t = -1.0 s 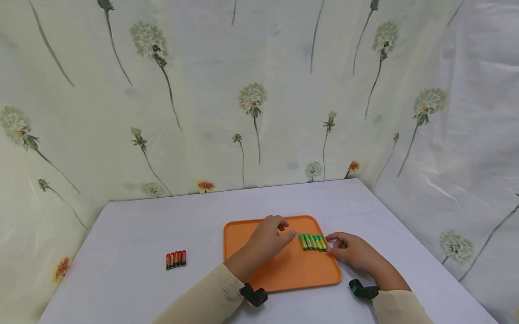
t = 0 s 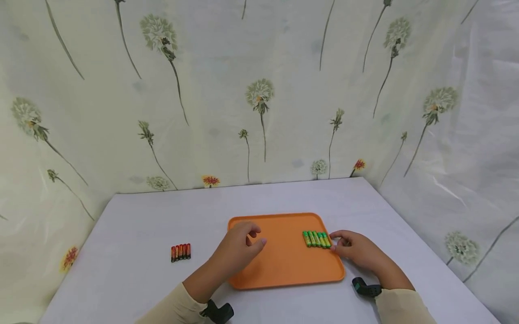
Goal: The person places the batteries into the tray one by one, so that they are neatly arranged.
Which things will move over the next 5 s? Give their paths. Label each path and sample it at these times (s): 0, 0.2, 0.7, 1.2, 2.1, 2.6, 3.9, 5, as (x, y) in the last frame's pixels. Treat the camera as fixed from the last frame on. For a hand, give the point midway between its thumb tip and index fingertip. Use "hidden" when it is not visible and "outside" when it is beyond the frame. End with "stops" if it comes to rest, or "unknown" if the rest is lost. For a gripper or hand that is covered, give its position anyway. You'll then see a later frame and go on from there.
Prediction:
red and black battery: (173, 254) (173, 254) (173, 254) (173, 254) (173, 254) (173, 254) (172, 252) (184, 246)
left hand: (274, 234) (264, 236) (236, 230) (211, 236) (193, 251) (191, 251) (188, 252) (203, 247)

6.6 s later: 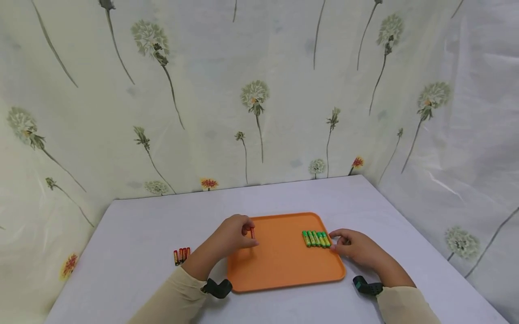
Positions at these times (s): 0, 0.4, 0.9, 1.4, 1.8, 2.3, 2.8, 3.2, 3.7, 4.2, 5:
red and black battery: (252, 233) (264, 233) (275, 234) (289, 234) (294, 236) (299, 237) (303, 238) stops
left hand: (267, 234) (278, 233) (288, 235) (302, 236) (307, 238) (311, 240) (315, 240) (316, 240) (317, 240) (319, 232) (308, 222)

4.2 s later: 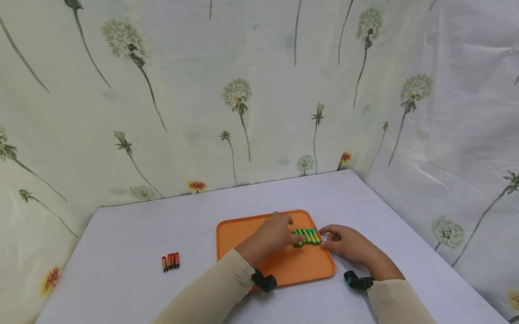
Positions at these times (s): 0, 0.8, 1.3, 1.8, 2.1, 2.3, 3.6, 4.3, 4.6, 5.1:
left hand: (308, 229) (295, 220) (264, 226) (230, 233) (199, 234) (187, 235) (178, 260) stops

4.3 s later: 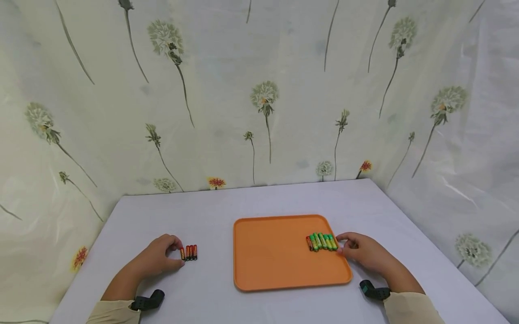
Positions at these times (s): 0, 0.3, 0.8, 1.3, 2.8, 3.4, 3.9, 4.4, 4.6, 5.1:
red and black battery: (182, 254) (181, 254) (183, 251) (191, 239) (265, 224) (298, 232) (300, 237) (305, 242) stops
left hand: (196, 254) (195, 253) (197, 251) (204, 240) (276, 225) (309, 232) (310, 236) (314, 242) stops

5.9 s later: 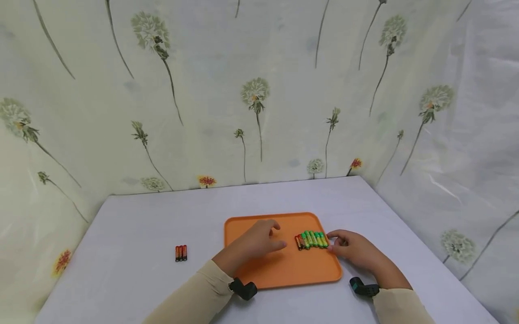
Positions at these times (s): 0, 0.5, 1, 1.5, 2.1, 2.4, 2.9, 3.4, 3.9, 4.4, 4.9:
red and black battery: (178, 254) (178, 254) (178, 254) (178, 254) (178, 254) (178, 254) (175, 255) (177, 251) (201, 238) (238, 228) (266, 224)
left hand: (293, 234) (271, 226) (228, 235) (194, 236) (191, 250) (191, 251) (189, 252) (192, 249) (214, 237) (252, 229) (277, 224)

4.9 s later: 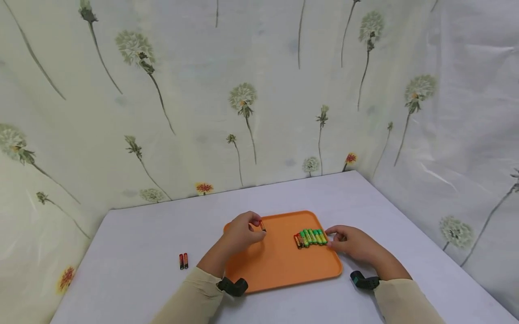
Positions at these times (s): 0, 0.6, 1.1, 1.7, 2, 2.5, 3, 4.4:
red and black battery: (263, 226) (289, 230) (292, 237) stops
left hand: (274, 225) (299, 230) (303, 236) (304, 238) (306, 239) (306, 238) (295, 233) (218, 240)

